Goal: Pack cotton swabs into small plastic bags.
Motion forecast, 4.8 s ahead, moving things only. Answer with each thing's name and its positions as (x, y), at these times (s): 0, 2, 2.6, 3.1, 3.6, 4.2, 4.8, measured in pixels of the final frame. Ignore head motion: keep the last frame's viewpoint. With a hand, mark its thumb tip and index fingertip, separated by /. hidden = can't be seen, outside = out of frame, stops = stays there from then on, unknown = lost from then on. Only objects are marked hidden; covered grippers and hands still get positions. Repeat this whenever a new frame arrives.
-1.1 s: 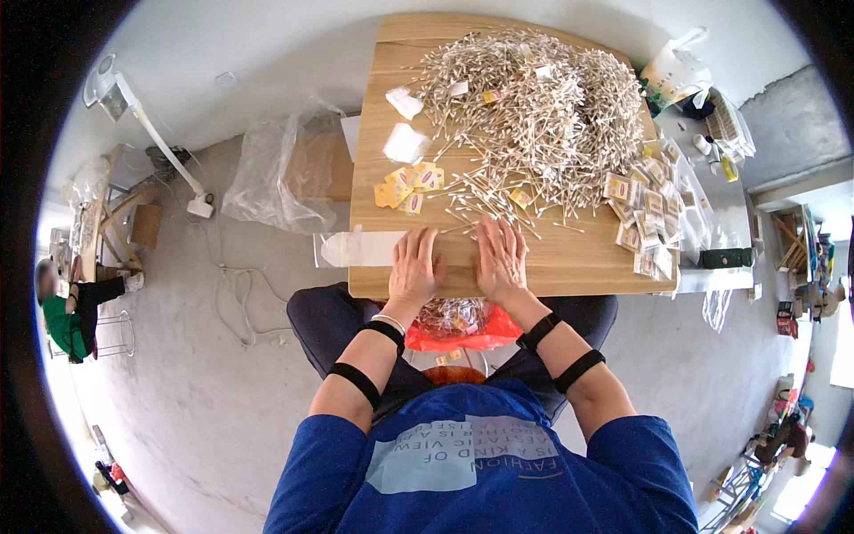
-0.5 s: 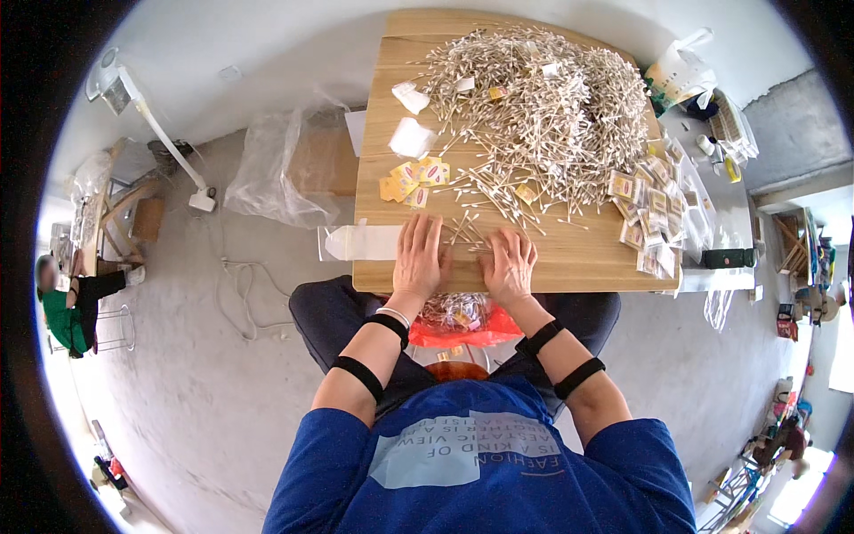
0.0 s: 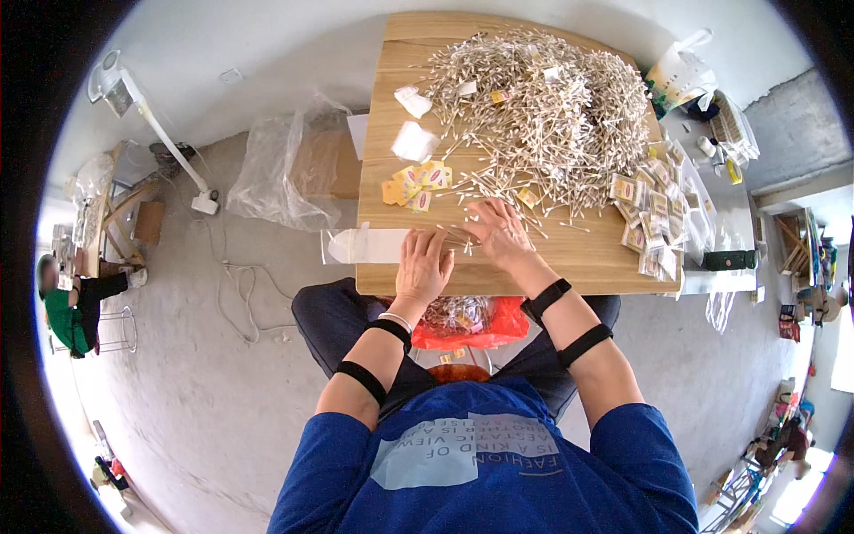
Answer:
single cotton swab: hidden hidden (471, 229) (474, 257) (478, 265) (486, 263) (455, 260)
left hand: (449, 253)/(442, 229) (449, 252)/(448, 230) (472, 271)/(462, 249) (472, 262)/(468, 257) (477, 272)/(474, 263) (467, 284)/(468, 293) (461, 323)/(450, 322)
right hand: (478, 231)/(463, 225) (478, 255)/(474, 249) (471, 243)/(468, 243) (488, 263)/(486, 255) (490, 275)/(493, 274) (490, 276)/(486, 277) (460, 268)/(464, 265)

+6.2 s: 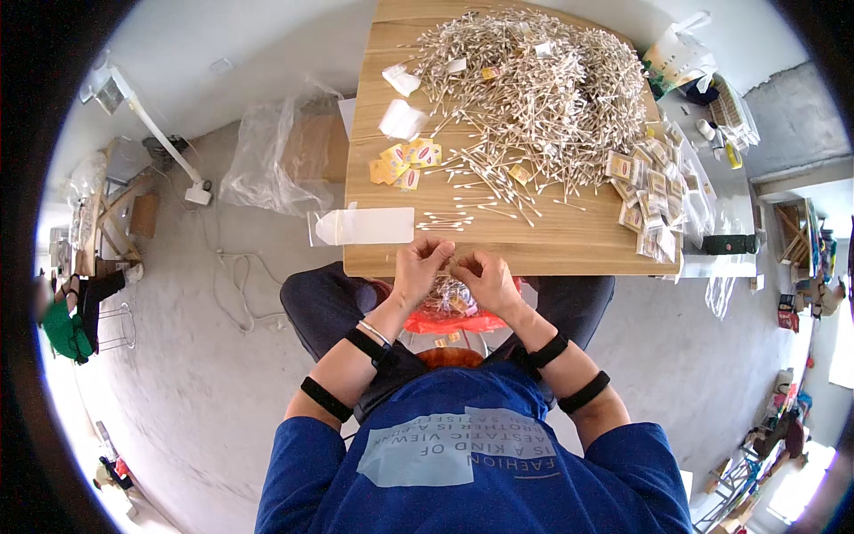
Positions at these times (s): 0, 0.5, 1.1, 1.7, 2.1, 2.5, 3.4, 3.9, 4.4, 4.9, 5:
left hand: (451, 243)/(452, 245) (445, 272)/(441, 271) (446, 242)/(448, 217) stops
right hand: (458, 267)/(461, 263) (465, 251)/(465, 251) (502, 223)/(504, 213) (481, 213)/(474, 203) (481, 201)/(475, 186) (458, 212)/(453, 205) (458, 181)/(459, 175) (473, 182)/(472, 177) (466, 180)/(467, 175) (462, 199)/(456, 191) (462, 201)/(456, 193)

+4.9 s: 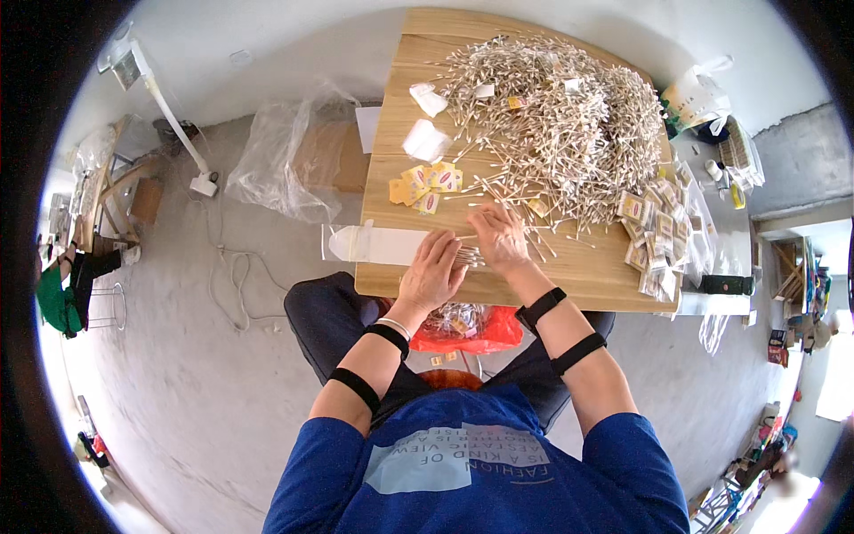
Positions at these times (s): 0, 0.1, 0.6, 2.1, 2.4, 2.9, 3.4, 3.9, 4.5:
bunch of cotton swabs: (466, 255) (465, 255) (469, 256) (465, 256) (466, 254) (467, 255) (459, 249) (455, 250) (446, 252)
left hand: (461, 267)/(457, 241) (461, 267)/(457, 241) (462, 267)/(458, 240) (469, 267)/(458, 227) (470, 268)/(458, 226) (467, 265)/(457, 232) (459, 260)/(438, 220) (438, 251)/(432, 220) (430, 243)/(431, 218)
right hand: (476, 227)/(471, 218) (476, 228)/(471, 220) (485, 232)/(480, 225) (507, 238)/(509, 228) (483, 249)/(478, 237) (522, 236)/(524, 230) (475, 227)/(469, 219) (470, 256)/(472, 230) (444, 287)/(455, 243)

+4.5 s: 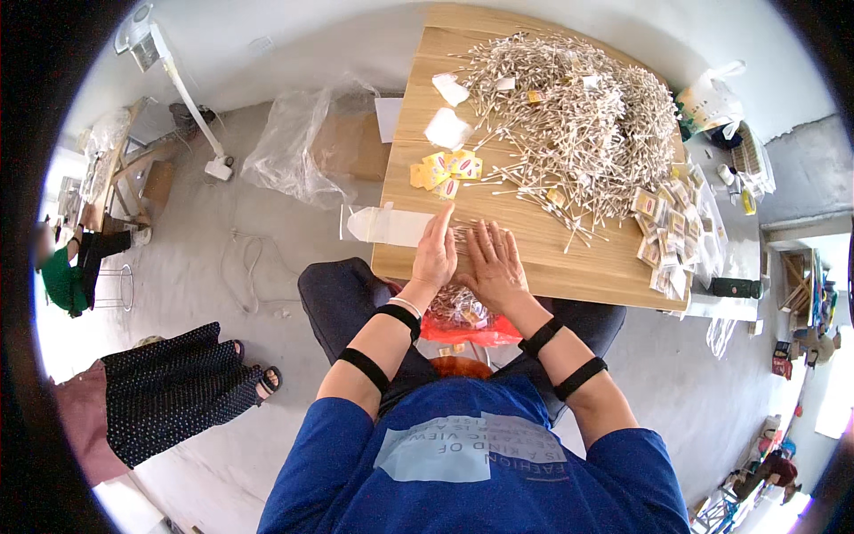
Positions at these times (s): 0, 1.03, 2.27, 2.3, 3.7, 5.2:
left hand: (448, 228)/(450, 204) (443, 218)/(445, 198) (441, 222)/(448, 200) (436, 222)/(445, 199) (414, 218)/(427, 199) (424, 218)/(431, 198)
right hand: (459, 273)/(472, 229) (480, 239)/(505, 205) (490, 215)/(482, 202) (492, 216)/(484, 202) (456, 252)/(477, 208) (470, 231)/(471, 225)

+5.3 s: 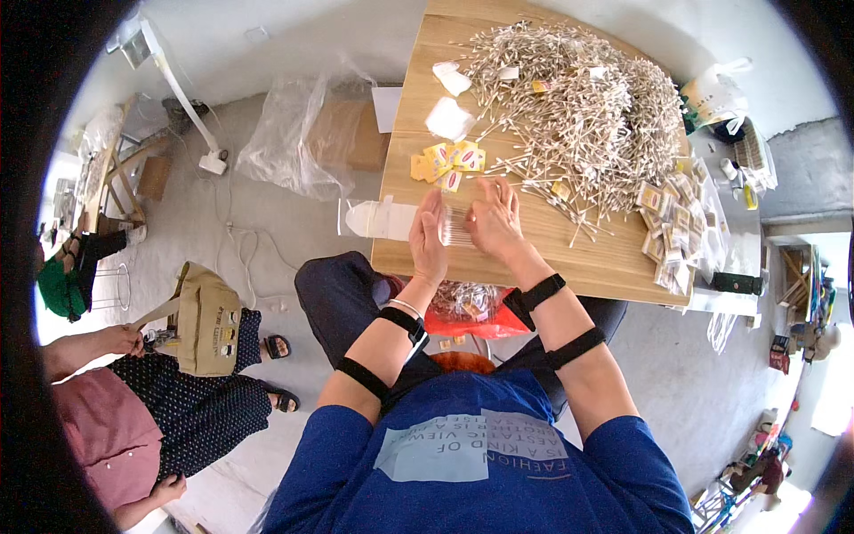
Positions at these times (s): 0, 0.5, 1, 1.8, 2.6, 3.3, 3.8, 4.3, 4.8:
right hand: (472, 223)/(473, 218) (475, 221)/(474, 217) (507, 210)/(507, 197) (481, 213)/(483, 195) (481, 212)/(476, 198) (452, 259)/(474, 212) (463, 260)/(475, 211) stops

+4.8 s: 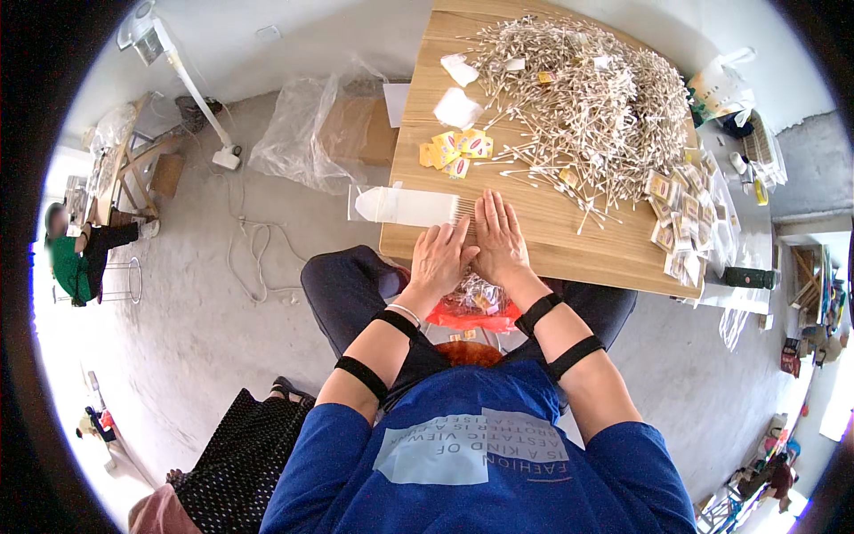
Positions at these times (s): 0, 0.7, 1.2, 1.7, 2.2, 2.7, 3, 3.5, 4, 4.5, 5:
bunch of cotton swabs: (467, 211) (469, 210) (470, 211) (469, 212) (469, 211) (466, 212) (465, 212) (453, 213) (439, 213) stops
left hand: (476, 248)/(465, 216) (481, 242)/(465, 211) (480, 236)/(466, 208) (472, 230)/(466, 201) (467, 234)/(465, 196) (467, 228)/(464, 199) (460, 227)/(459, 202) (436, 204)/(432, 179) (418, 190)/(424, 172) (412, 192)/(423, 175) (415, 194)/(428, 180)
right hand: (474, 242)/(484, 197) (474, 238)/(484, 197) (473, 235)/(481, 198) (471, 234)/(482, 198) (467, 240)/(482, 199) (465, 244)/(479, 204) (456, 240)/(474, 203) (439, 241)/(463, 201) (429, 240)/(453, 200) stops

